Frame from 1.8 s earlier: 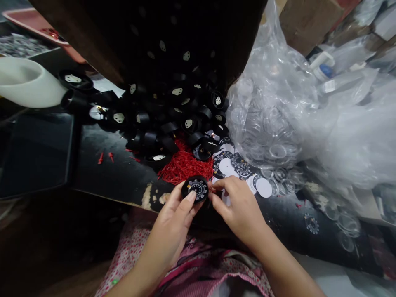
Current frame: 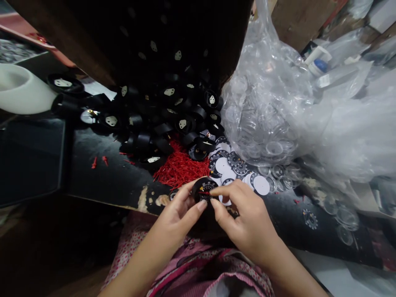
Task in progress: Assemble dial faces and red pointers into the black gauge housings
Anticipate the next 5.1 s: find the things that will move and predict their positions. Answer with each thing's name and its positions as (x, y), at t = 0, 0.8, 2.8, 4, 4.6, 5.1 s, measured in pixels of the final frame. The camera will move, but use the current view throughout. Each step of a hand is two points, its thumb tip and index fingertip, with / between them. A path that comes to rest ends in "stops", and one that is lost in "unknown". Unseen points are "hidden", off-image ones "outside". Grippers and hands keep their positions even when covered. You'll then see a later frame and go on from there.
black gauge housing: hidden hidden hidden (196, 197) (193, 187) (210, 193)
printed dial face: hidden hidden hidden (241, 168) (220, 189) (214, 193)
right hand: (214, 199)/(211, 200) (273, 156)/(271, 145) (201, 201)/(197, 205) (249, 160)/(241, 152) (224, 187)/(218, 177) (220, 187)/(214, 186)

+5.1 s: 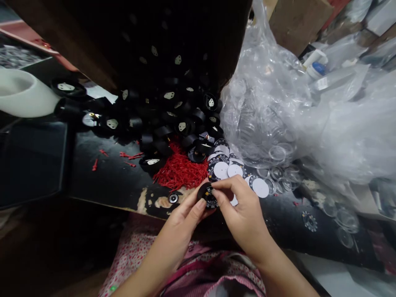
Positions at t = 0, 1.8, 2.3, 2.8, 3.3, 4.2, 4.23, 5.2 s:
black gauge housing: (208, 196) (216, 203) (178, 205) (190, 193) (197, 193) (205, 196) (205, 196) (215, 195)
printed dial face: (211, 196) (219, 205) (179, 206) (190, 193) (198, 194) hidden hidden hidden
red pointer: hidden hidden hidden (204, 191) (211, 192) hidden hidden (219, 199)
right hand: (217, 190)/(211, 189) (225, 203)/(220, 190) (208, 185)/(208, 185) (208, 192)/(210, 195) (215, 195)/(216, 200) (214, 202)/(215, 214) (214, 202)/(215, 215) (228, 196)/(226, 200)

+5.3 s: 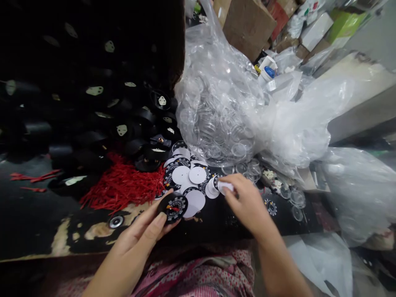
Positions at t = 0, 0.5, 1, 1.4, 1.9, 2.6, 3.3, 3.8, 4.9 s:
black gauge housing: (173, 207) (181, 208) (177, 204) (187, 219) hidden hidden hidden hidden hidden
black gauge housing: (74, 182) (74, 182) (74, 182) (74, 182) (74, 182) (144, 236) (153, 221) (167, 205) (135, 219)
printed dial face: hidden hidden hidden hidden hidden hidden (191, 184) (167, 205) (133, 220)
clear round cover: hidden (236, 182) (177, 203) (187, 223) hidden hidden hidden hidden hidden
left hand: (167, 211)/(170, 194) (173, 207)/(180, 194) (173, 198)/(182, 194) (190, 220)/(193, 198) unknown
right hand: (222, 191)/(216, 184) (239, 181)/(237, 177) (183, 217)/(179, 205) (191, 188)/(191, 207) (168, 205)/(166, 215) (153, 218)/(155, 226) (198, 180)/(192, 182) (179, 197)/(177, 194) (164, 193)/(161, 192)

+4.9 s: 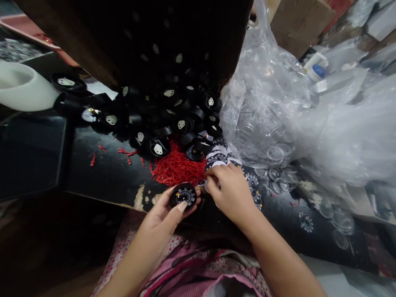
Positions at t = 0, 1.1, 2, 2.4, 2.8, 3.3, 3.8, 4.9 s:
black gauge housing: (184, 197) (192, 205) (212, 198) (216, 198) (212, 205) (215, 201) (221, 203) (223, 198)
printed dial face: (185, 197) (193, 206) (214, 198) (215, 199) (216, 200) (217, 202) hidden (224, 198)
red pointer: hidden (222, 223) (216, 204) (218, 206) (217, 205) (216, 203) (226, 205) hidden
left hand: (186, 199)/(187, 188) (196, 203)/(195, 193) (213, 200)/(212, 187) (220, 206)/(218, 193) (219, 215)/(215, 200) (218, 208)/(216, 190) (219, 206)/(217, 194) (215, 197)/(223, 192)
right hand: (207, 181)/(204, 180) (230, 225)/(227, 225) (222, 206)/(221, 213) (224, 206)/(223, 213) (222, 212)/(223, 225) (224, 207)/(220, 207) (232, 205)/(230, 209) (230, 204)/(226, 191)

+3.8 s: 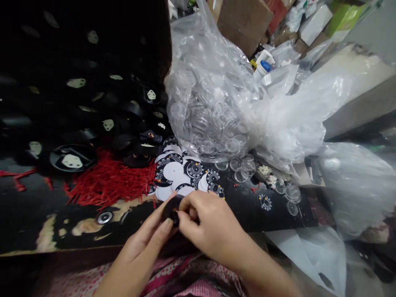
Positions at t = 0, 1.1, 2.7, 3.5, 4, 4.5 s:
black gauge housing: (72, 159) (72, 159) hidden (148, 206) (158, 207) (164, 211)
printed dial face: hidden hidden (186, 196) (165, 193) (157, 209) (163, 215)
left hand: (168, 215)/(171, 200) (165, 205)/(175, 197) unknown
right hand: (184, 209)/(182, 214) (177, 210)/(174, 196) (186, 208)/(185, 188) (174, 201)/(165, 189) (164, 199)/(166, 205) (167, 204)/(174, 209)

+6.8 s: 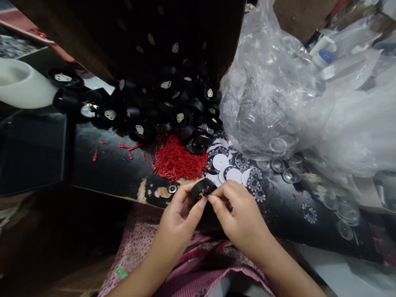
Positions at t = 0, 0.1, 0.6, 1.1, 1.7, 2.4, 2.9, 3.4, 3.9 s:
black gauge housing: (202, 190) (202, 191) (207, 190) (208, 186) (216, 196) (223, 199) (224, 200) hidden hidden
black gauge housing: hidden hidden hidden hidden hidden hidden hidden (198, 145) (205, 150)
printed dial face: (205, 193) (205, 192) (207, 189) (209, 186) (217, 196) hidden hidden hidden hidden
red pointer: (206, 196) (205, 199) (209, 192) (212, 194) (216, 196) hidden hidden hidden hidden
left hand: (206, 196)/(205, 187) (205, 197)/(205, 188) (207, 194)/(207, 179) (204, 188)/(206, 181) (218, 189)/(218, 185) (224, 198)/(227, 185) (232, 200)/(233, 185) (119, 215)/(113, 190) (202, 158)/(205, 145)
right hand: (212, 195)/(214, 206) (211, 198)/(214, 209) (214, 194)/(211, 195) (214, 186)/(212, 190) (283, 151)/(277, 144) (226, 178)/(226, 192) (231, 176)/(231, 195) (216, 186)/(215, 192) (225, 183)/(221, 169)

